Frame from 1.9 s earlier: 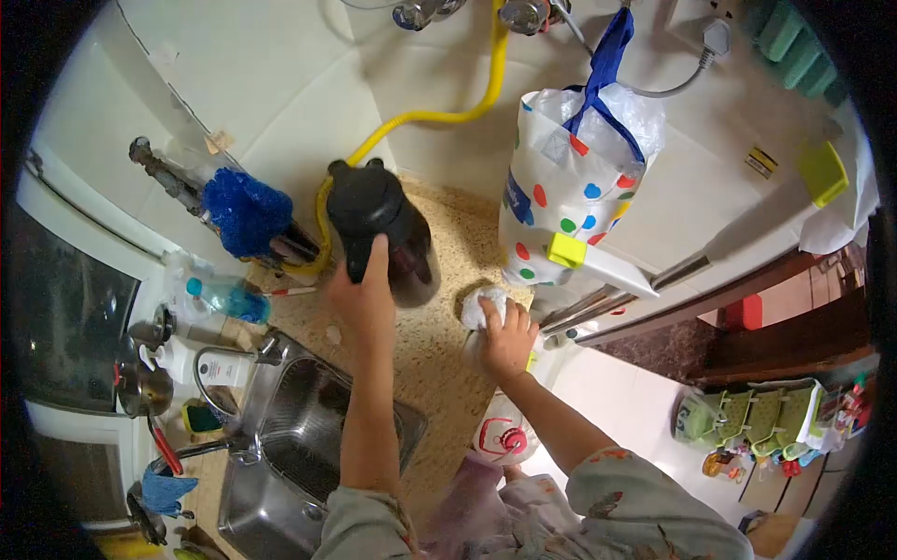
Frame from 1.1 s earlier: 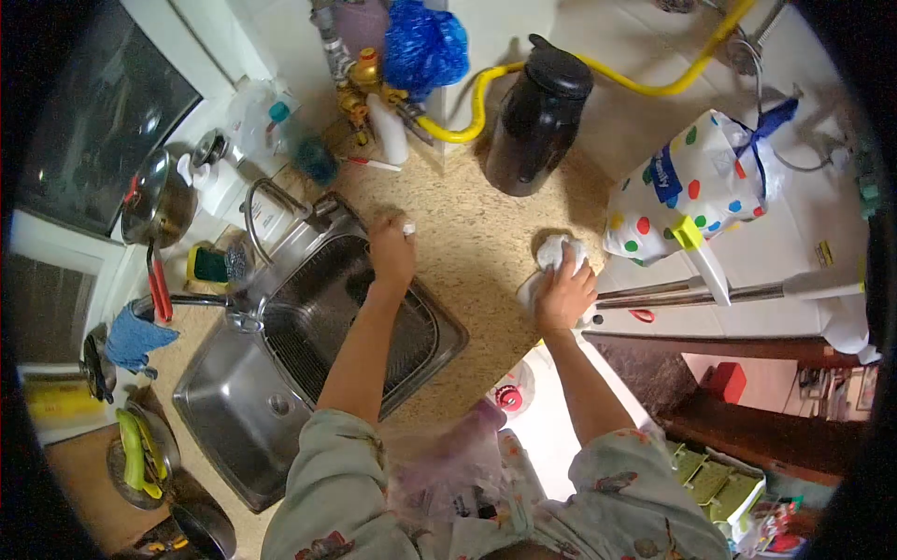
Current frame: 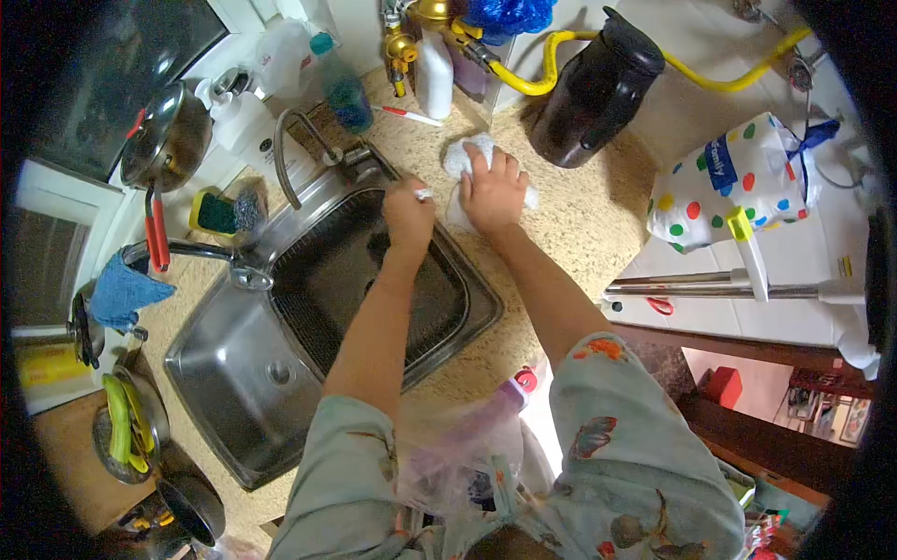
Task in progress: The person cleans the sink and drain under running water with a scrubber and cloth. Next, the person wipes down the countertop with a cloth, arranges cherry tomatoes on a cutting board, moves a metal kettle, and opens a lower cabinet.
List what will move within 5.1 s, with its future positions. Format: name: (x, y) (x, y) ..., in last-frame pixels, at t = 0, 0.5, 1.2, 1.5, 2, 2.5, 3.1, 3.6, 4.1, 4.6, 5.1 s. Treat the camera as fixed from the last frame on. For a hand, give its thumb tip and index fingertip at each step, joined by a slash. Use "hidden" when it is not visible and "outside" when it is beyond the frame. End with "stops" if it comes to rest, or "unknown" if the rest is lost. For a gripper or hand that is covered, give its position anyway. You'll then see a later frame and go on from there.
white cleaning cloth: (479, 171) (525, 274) (587, 289) (610, 273) (499, 360) (363, 453) (414, 446) (356, 448) (280, 499) (198, 470) (175, 471)
small white scrap: (423, 193) (399, 337) hidden hidden hidden hidden hidden hidden hidden hidden hidden
black inner cooker pot: (191, 508) (191, 508) (191, 508) (191, 508) (191, 508) (191, 508) (191, 508) (191, 508) (191, 508) (202, 531) outside
left hand: (425, 199)/(420, 184) (410, 356)/(405, 330) (411, 467)/(406, 454) (375, 446)/(361, 435) (436, 523)/(439, 516) (385, 543)/(386, 536) (385, 540)/(383, 530) (376, 549)/(371, 542) (222, 551)/(229, 539) outside/(225, 552) outside
right hand: (468, 175)/(472, 144) (514, 276)/(519, 247) (584, 286)/(610, 267) (625, 256)/(633, 275) (497, 344)/(539, 344) (368, 443)/(379, 439) (408, 465)/(397, 434) (374, 464)/(336, 464) (288, 511)/(266, 507) (217, 496)/(194, 479) (187, 488)/(166, 473)

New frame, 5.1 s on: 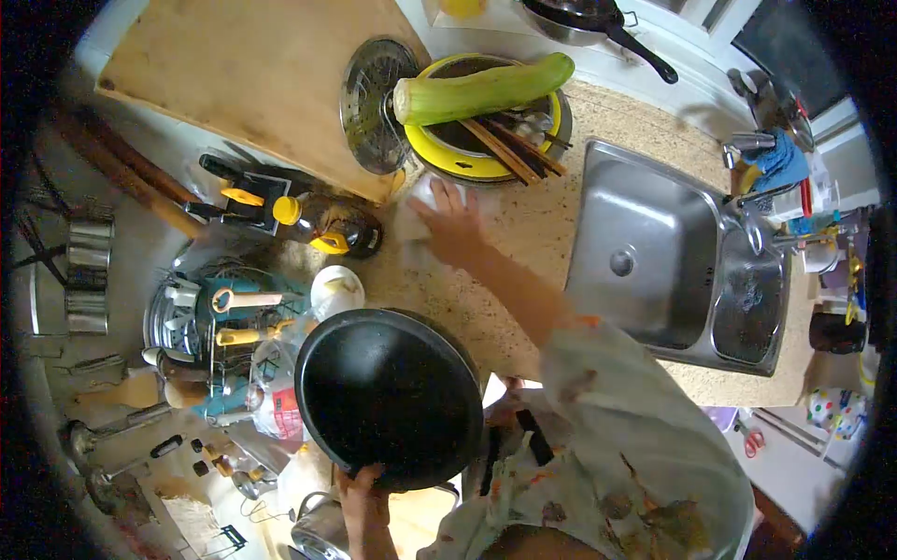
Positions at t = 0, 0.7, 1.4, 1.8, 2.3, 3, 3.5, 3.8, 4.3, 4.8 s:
white cleaning cloth: (437, 213) (657, 371) (794, 389) (790, 386) (736, 386) (547, 220) (571, 186) (593, 126) (595, 127) (535, 119)
black inner cooker pot: (390, 399) (658, 344) (813, 338) (818, 328) (813, 317) stops
stacked metal and yellow basins holding a gourd and chopsticks: (486, 115) (486, 115) (486, 115) (486, 115) (486, 115) (486, 115) (487, 114) (485, 119) (476, 161) (463, 302)
left hand: (378, 470)/(358, 443) (621, 399)/(613, 369) (801, 344)/(802, 329) (808, 333)/(799, 318) (726, 366)/(725, 361) (469, 236)/(469, 226) (475, 166)/(466, 163) (467, 170)/(471, 173) (443, 221)/(450, 219) (433, 362)/(440, 358)
right hand: (416, 242)/(414, 199) (631, 397)/(636, 381) (786, 387)/(803, 378) (789, 378)/(801, 373) (713, 401)/(735, 374) (523, 244)/(527, 204) (564, 211)/(564, 174) (569, 126)/(566, 105) (567, 134)/(564, 105) (504, 127)/(510, 90)

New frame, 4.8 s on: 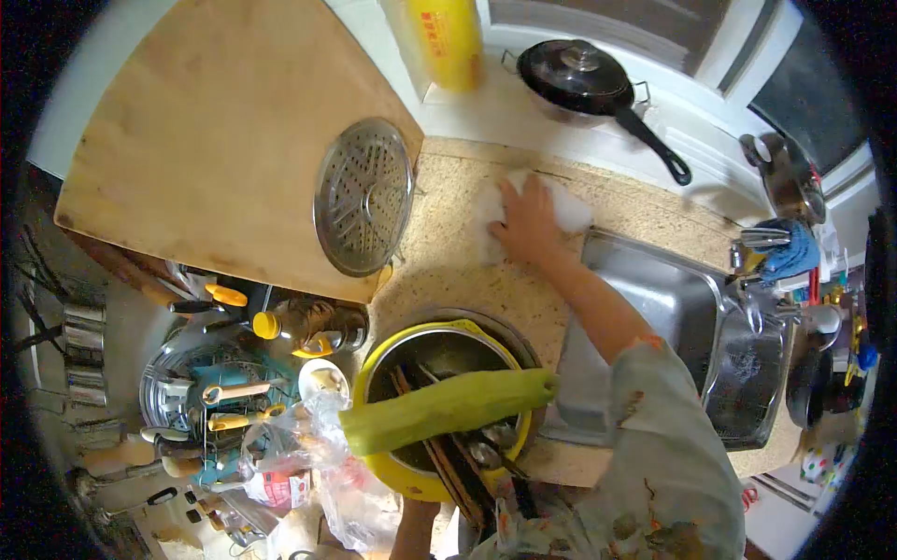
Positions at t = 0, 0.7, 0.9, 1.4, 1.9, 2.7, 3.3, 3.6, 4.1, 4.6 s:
white cleaning cloth: (530, 213) (495, 275) (489, 215) (650, 225) (525, 347) (453, 415) (431, 410) (400, 406) (328, 371) (361, 379)
stacked metal and yellow basins holding a gourd and chopsticks: (446, 403) (454, 435) (456, 399) (481, 266) (488, 208) stops
clear plastic bag: (336, 469) (336, 469) (336, 469) (336, 469) (336, 469) (309, 486) (304, 466) (294, 459) (287, 490) (286, 496)
small white bowl with ginger: (324, 381) (324, 381) (324, 381) (324, 381) (324, 381) (324, 381) (324, 381) (316, 403) (318, 464) (318, 460)
left hand: (415, 455)/(423, 448) (418, 461)/(421, 451) (424, 439)/(425, 428) (466, 314)/(461, 302) (455, 288)/(452, 269) (320, 470)/(318, 461) (330, 416)/(343, 416) (312, 414)/(314, 408) (314, 482)/(312, 473) (316, 480)/(326, 475)
right hand: (496, 221)/(504, 180) (499, 318)/(464, 306) (482, 243)/(459, 217) (639, 248)/(640, 212) (522, 367)/(499, 343) (451, 459)/(416, 439) (411, 467)/(394, 442) (377, 445)/(361, 423) (304, 386)/(300, 366) (341, 426)/(331, 404)

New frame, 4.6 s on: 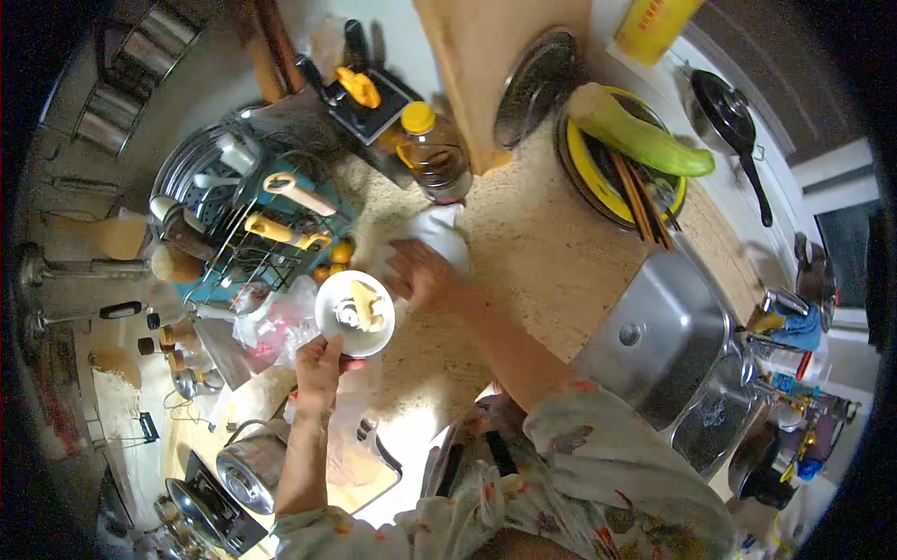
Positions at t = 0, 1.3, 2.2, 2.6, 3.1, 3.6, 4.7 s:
white cleaning cloth: (432, 245) (487, 320) (505, 324) stops
clear plastic bag: (301, 343) (347, 352) (359, 404) (369, 385) (495, 422) (632, 477) (722, 518)
small white bowl with ginger: (355, 312) (513, 196) stops
left hand: (339, 336)/(349, 334) (402, 472)/(320, 440) (302, 450)/(305, 414) (338, 394)/(327, 368) (463, 402)/(475, 391) (615, 493)/(628, 458) (716, 511)/(730, 508)
right hand: (389, 286)/(389, 258) (445, 346)/(453, 305) (368, 442)/(369, 423) (461, 449)/(459, 435) (479, 487)/(555, 429) (629, 496)/(641, 485) (708, 542)/(718, 532)

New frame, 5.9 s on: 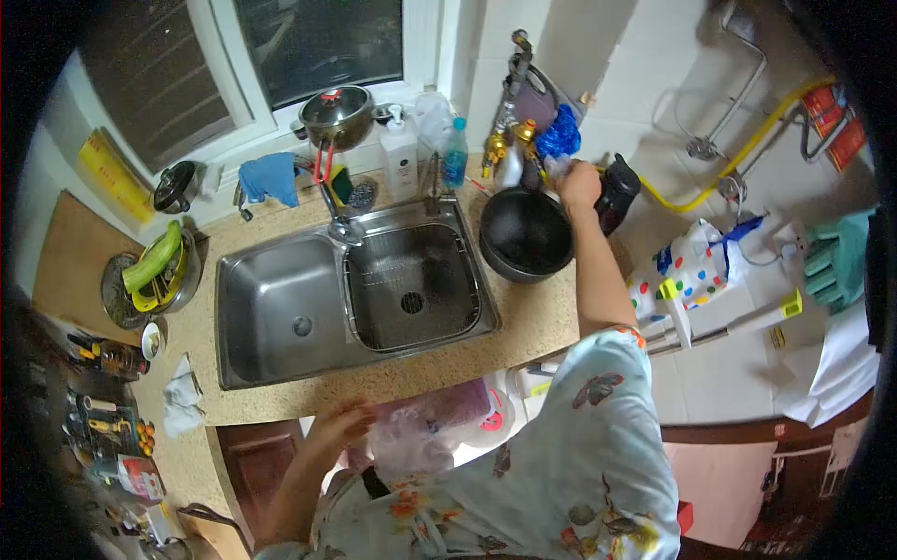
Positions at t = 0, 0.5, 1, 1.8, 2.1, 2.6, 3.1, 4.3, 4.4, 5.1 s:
white cleaning cloth: (182, 398) (182, 398) (182, 398) (193, 439) (178, 409) (185, 403) stops
bunch of cherry tomatoes: (146, 437) (146, 437) (146, 437) (146, 437) (147, 433) (147, 433) (150, 436) (154, 451) (156, 453) (189, 510)
left hand: (359, 411)/(365, 403) (301, 455)/(308, 447) (282, 476)/(289, 468) (152, 454)/(143, 452) (144, 425)/(131, 435) (146, 433)/(135, 440) (153, 436)/(143, 437) (150, 449)/(147, 455) (150, 452)/(147, 455) (187, 508)/(182, 510)
right hand: (559, 169)/(570, 171) (559, 172)/(578, 166) (345, 322)/(346, 313) (198, 473)/(181, 454) (162, 429)/(152, 416) (136, 431)/(138, 419) (143, 435)/(141, 426) (146, 439)/(147, 442) (147, 440)/(150, 447) (189, 498)/(181, 502)

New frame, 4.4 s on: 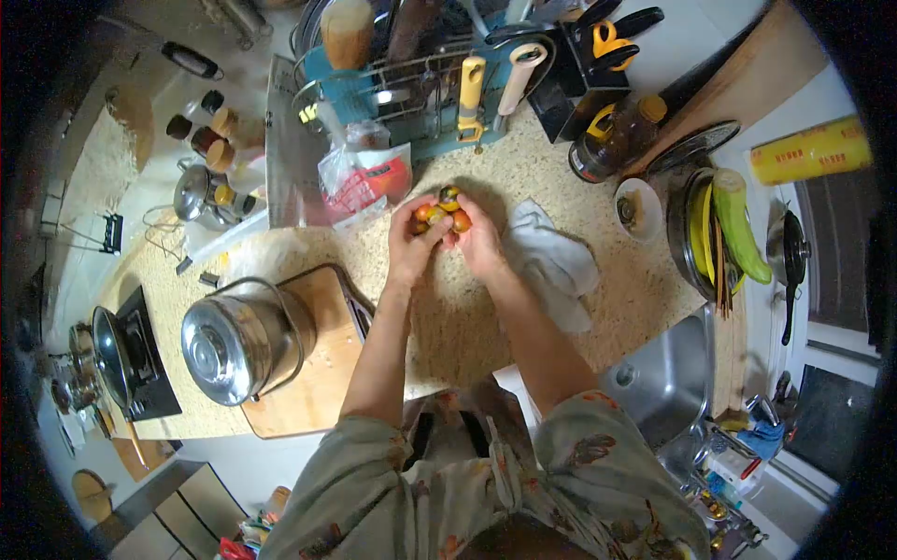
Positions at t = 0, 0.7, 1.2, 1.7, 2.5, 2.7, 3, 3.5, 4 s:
white cleaning cloth: (551, 263) (551, 263) (551, 263) (551, 263) (551, 263) (551, 263) (552, 229) (538, 169) (596, 329)
bunch of cherry tomatoes: (440, 213) (380, 344) (352, 352) (335, 357) (329, 334) (324, 329) (330, 321) (337, 336) (343, 349)
left hand: (448, 220)/(429, 195) (390, 360)/(375, 342) (358, 370)/(340, 355) (357, 371)/(317, 351) (351, 354)/(339, 332) (347, 351)/(346, 339) (356, 350)/(346, 335) (359, 354)/(350, 334) (565, 264)/(564, 241)
right hand: (463, 195)/(446, 195) (399, 334)/(380, 313) (362, 332)/(360, 318) (319, 333)/(309, 301) (356, 352)/(348, 333) (436, 320)/(441, 289) (507, 239)/(521, 208) (499, 174)/(519, 145) (585, 318)/(606, 295)

